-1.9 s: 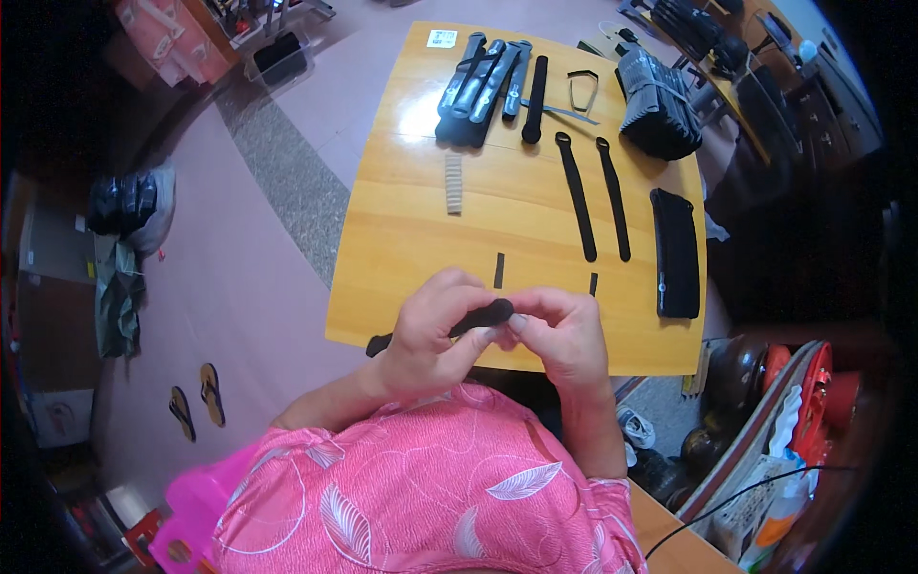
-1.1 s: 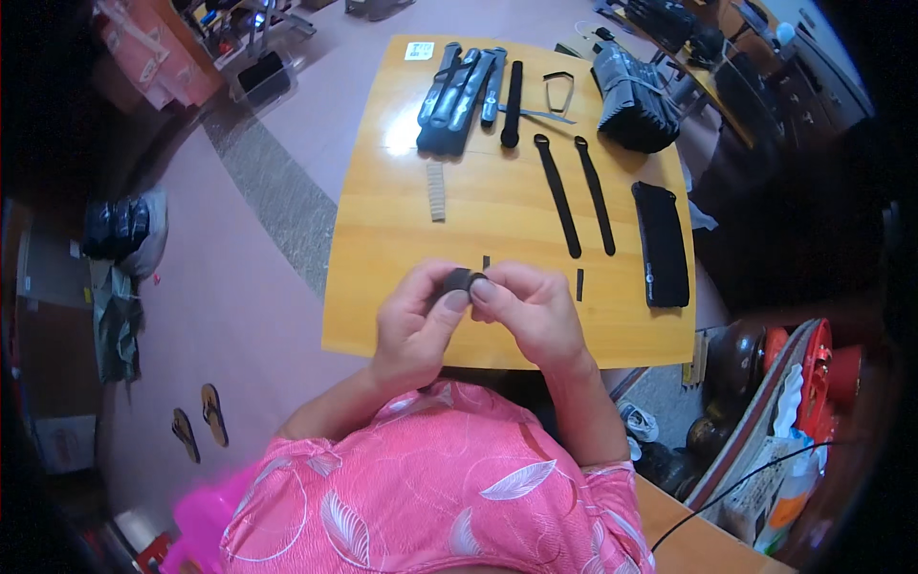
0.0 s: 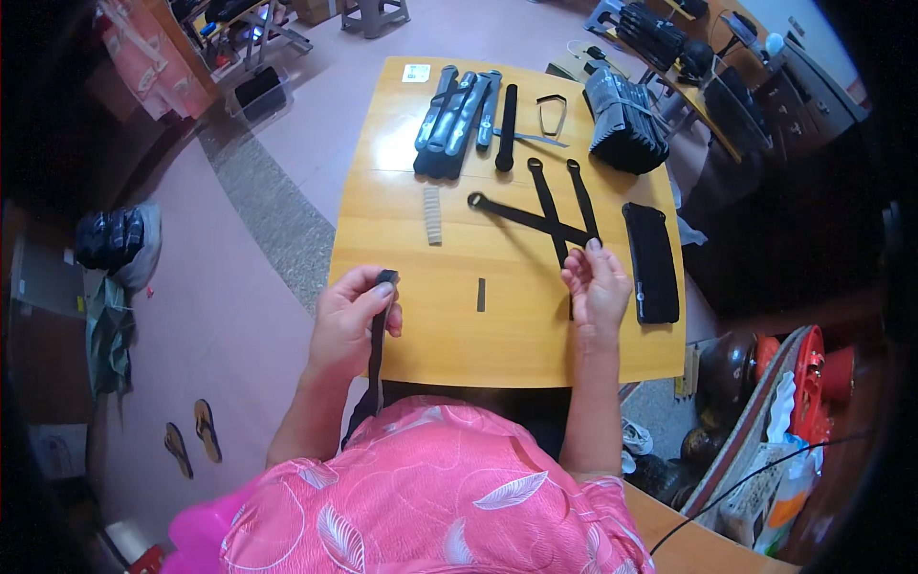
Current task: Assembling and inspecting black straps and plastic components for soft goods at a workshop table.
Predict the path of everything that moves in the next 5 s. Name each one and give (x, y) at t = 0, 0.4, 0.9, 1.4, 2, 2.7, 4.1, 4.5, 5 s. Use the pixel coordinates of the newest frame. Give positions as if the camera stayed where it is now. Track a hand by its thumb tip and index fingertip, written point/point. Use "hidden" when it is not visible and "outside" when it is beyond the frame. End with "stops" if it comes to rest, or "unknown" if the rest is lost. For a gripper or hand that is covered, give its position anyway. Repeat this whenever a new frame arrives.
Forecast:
bunch of black hook-and-loop straps: (377, 344) (385, 336) (368, 273) stops
black strap with white logo: (534, 221) (508, 227) (555, 288) (546, 316) (528, 300) (525, 289) stops
black strap with white logo: (549, 210) (549, 210) (549, 210) (549, 210) (549, 210) (549, 210) (530, 325) (531, 305) (525, 298)
left hand: (385, 289)/(393, 284) (405, 288)/(408, 283) (502, 292)/(519, 259) (465, 308)/(479, 294) (462, 294)/(467, 284) (461, 287)/(463, 275) (464, 319)/(470, 315) (462, 301)/(465, 297) (461, 296)/(458, 294)
right hand: (597, 243)/(591, 247) (568, 265)/(556, 268) (618, 306)/(605, 298) (631, 328)/(619, 315) (593, 314)/(591, 307) (592, 293)/(601, 281) (594, 343)/(587, 335) (600, 313)/(596, 307) (593, 306)/(593, 304)

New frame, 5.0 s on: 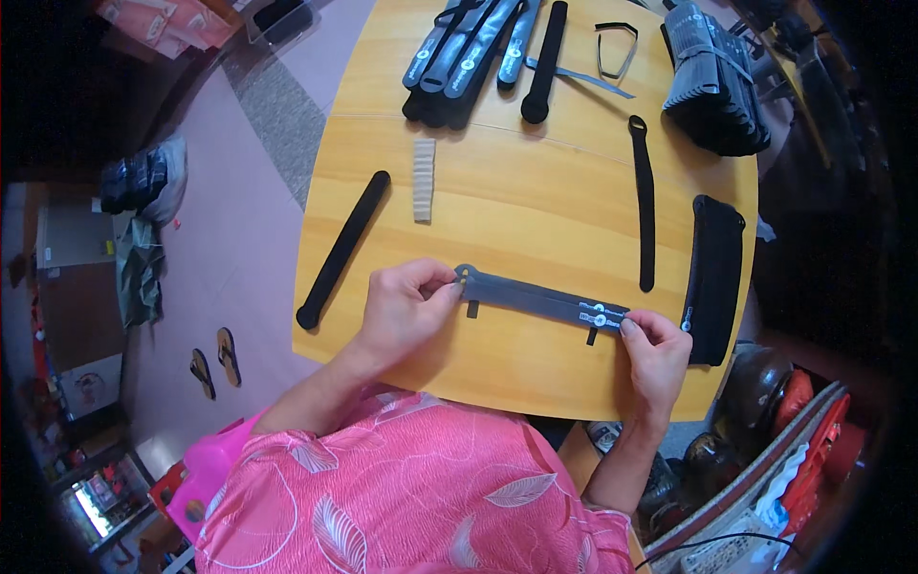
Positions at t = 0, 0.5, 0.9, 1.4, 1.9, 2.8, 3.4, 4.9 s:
black strap with white logo: (645, 202) (645, 202) (645, 202) (645, 202) (645, 202) (645, 202) (640, 189) (539, 308)
left hand: (456, 288)/(454, 282) (452, 285)/(449, 283) (452, 282)/(448, 281) (456, 283)/(447, 281) (454, 303)/(456, 283) (462, 330)/(478, 292) (415, 329)/(412, 288) (454, 291)/(452, 284)
right hand: (627, 323)/(629, 317) (625, 320)/(625, 320) (624, 318)/(625, 318) (626, 318)/(631, 320) (622, 326)/(637, 313) (609, 333)/(628, 306) (653, 253)/(654, 251) (629, 326)/(626, 320)

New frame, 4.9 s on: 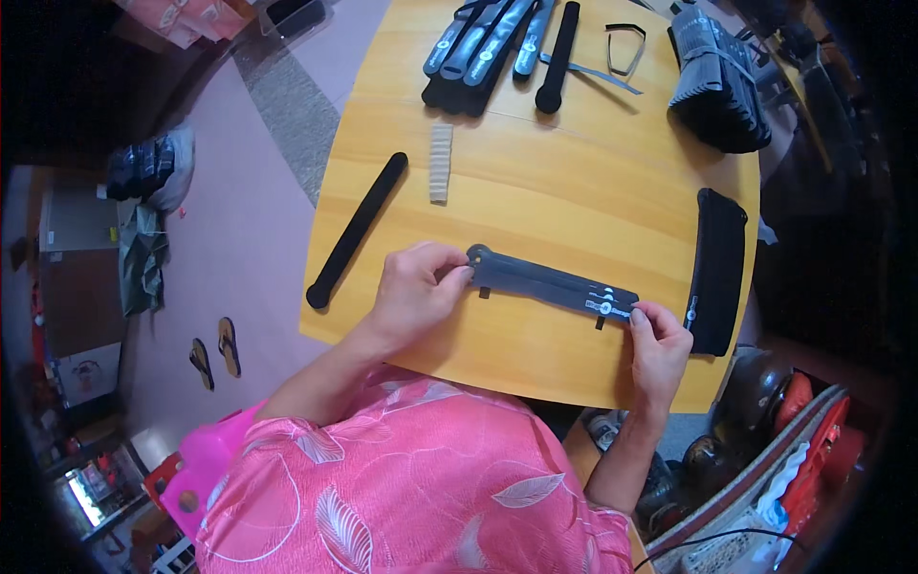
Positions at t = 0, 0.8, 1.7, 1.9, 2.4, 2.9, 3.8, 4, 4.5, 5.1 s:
bunch of black hook-and-loop straps: (357, 228) (357, 228) (357, 228) (357, 228) (357, 228) (357, 228) (393, 197) (420, 301) (468, 364) (470, 363)
left hand: (465, 273)/(464, 266) (467, 272)/(461, 267) (468, 272)/(460, 270) (469, 270)/(459, 267) (462, 278)/(454, 262) (494, 330)/(505, 278) (393, 210)/(384, 202) (438, 324)/(428, 297) (456, 381)/(486, 350) (465, 380)/(488, 356)
right hand: (635, 313)/(632, 308) (637, 310)/(635, 309) (639, 310)/(638, 313) (636, 308)/(637, 312) (636, 309)/(651, 298) (541, 332)/(553, 292) (578, 370)/(598, 339) (508, 367)/(517, 337) (481, 380)/(483, 351) (489, 376)/(491, 356)

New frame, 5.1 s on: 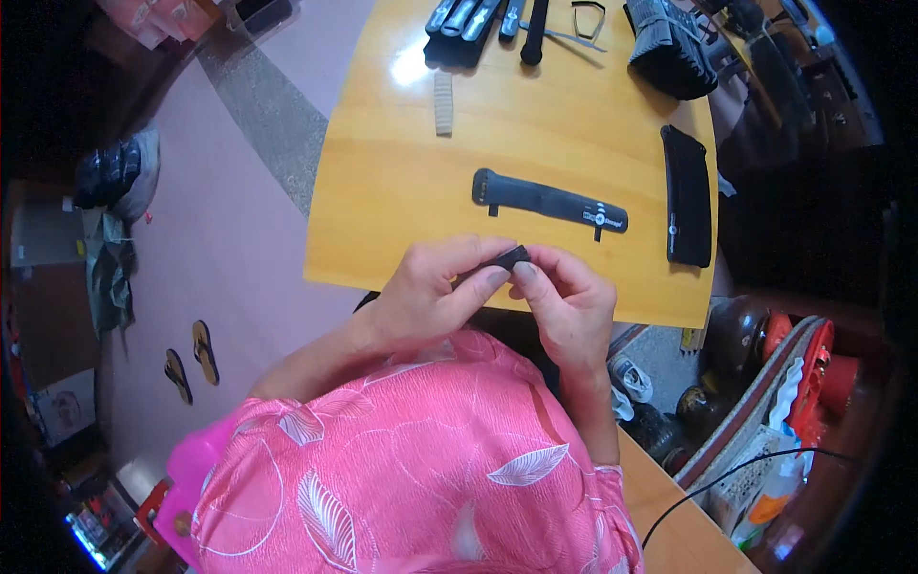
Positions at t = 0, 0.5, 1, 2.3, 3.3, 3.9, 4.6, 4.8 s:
bunch of black hook-and-loop straps: (499, 264) (502, 272) (511, 276) (506, 275) (499, 266) (496, 264) (478, 270) (478, 279)
left hand: (500, 276)/(519, 249) (506, 286)/(523, 260) (510, 296)/(518, 261) (500, 285)/(512, 271) (490, 268)/(495, 265) (489, 276)/(495, 263) (487, 284)/(496, 251) (489, 294)/(500, 257)
right hand: (522, 269)/(518, 255) (526, 270)/(520, 256) (526, 281)/(518, 282) (519, 280)/(503, 291) (508, 266)/(498, 284) (502, 273)/(496, 288) (517, 279)/(506, 273) (512, 280)/(504, 272)

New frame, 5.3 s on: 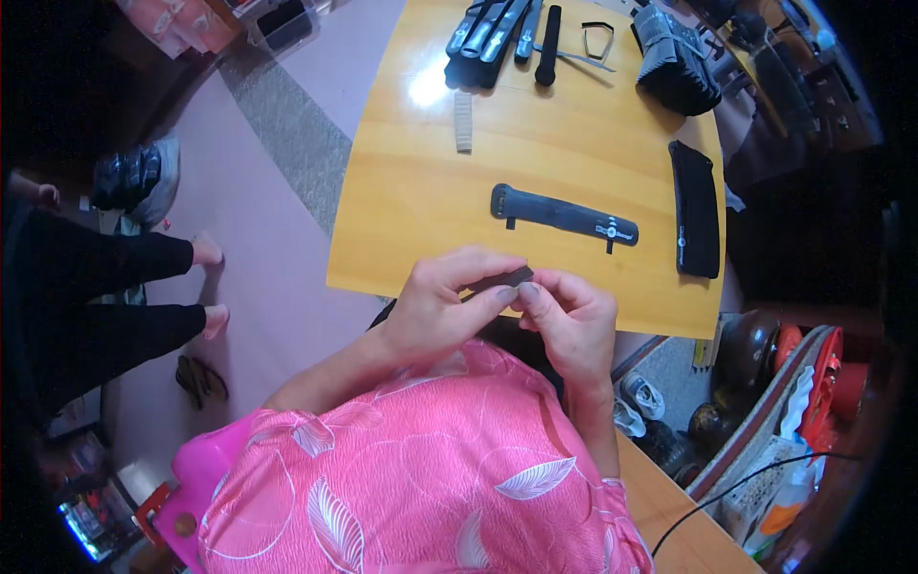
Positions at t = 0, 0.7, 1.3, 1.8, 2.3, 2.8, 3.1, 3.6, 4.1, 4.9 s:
bunch of black hook-and-loop straps: (495, 281) (500, 280) (518, 291) (501, 292) (505, 289) (434, 267) (268, 186) (357, 233) (479, 266) (496, 286)
black strap with white logo: hidden hidden hidden hidden hidden (478, 276) (690, 201) (633, 133) (624, 130) (624, 130)
left hand: (505, 296)/(519, 268) (511, 292)/(523, 266) (507, 296)/(527, 278) (512, 295)/(523, 280) (512, 293)/(521, 272) (417, 178)/(433, 195) (217, 160)/(232, 151) (339, 164)/(363, 159) (496, 266)/(506, 260) (514, 302)/(524, 287)
right hand: (526, 287)/(518, 280) (529, 285)/(520, 281) (529, 292)/(520, 292) (533, 289)/(529, 295) (525, 291)/(521, 295) (521, 307)/(532, 319) (739, 311)/(735, 312) (664, 184)/(655, 192) (579, 258)/(576, 264) (527, 295)/(529, 283)

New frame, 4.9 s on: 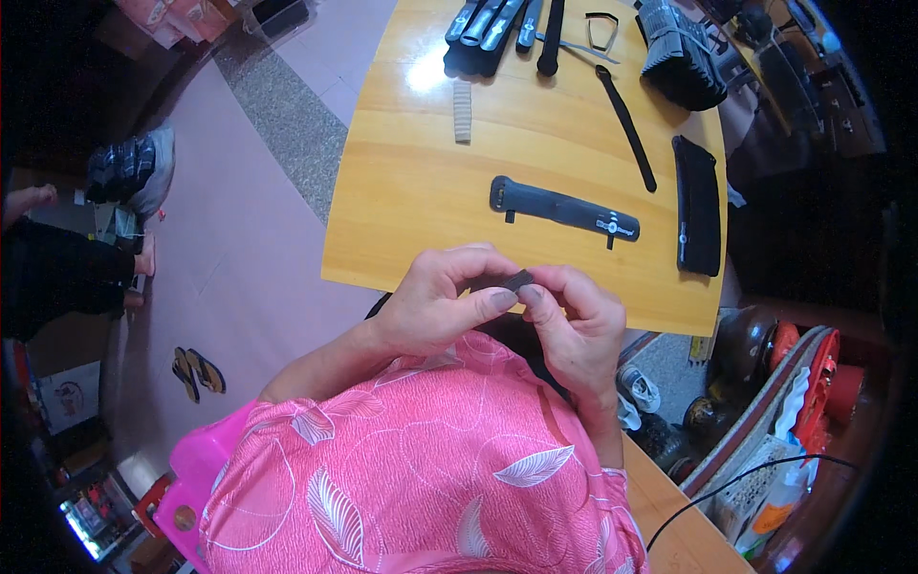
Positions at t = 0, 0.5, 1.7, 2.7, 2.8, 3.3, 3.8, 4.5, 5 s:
bunch of black hook-and-loop straps: (495, 283) (503, 284) (516, 286) (257, 181) (289, 196) (345, 236) (436, 277) (491, 283) (527, 289)
black strap with white logo: hidden hidden hidden (719, 271) (720, 233) (614, 108) (593, 113) stops
left hand: (513, 300)/(524, 284) (515, 300)/(526, 284) (515, 299)/(521, 284) (219, 132)/(229, 131) (238, 130)/(252, 129) (311, 154)/(334, 149) (471, 235)/(486, 235) (508, 294)/(524, 273) (510, 305)/(530, 274)
right hand: (527, 292)/(529, 281) (527, 293)/(529, 281) (524, 294)/(522, 300) (741, 350)/(730, 336) (739, 288)/(729, 285) (643, 165)/(631, 167) (590, 225)/(575, 231) (525, 285)/(517, 280) (532, 299)/(525, 287)

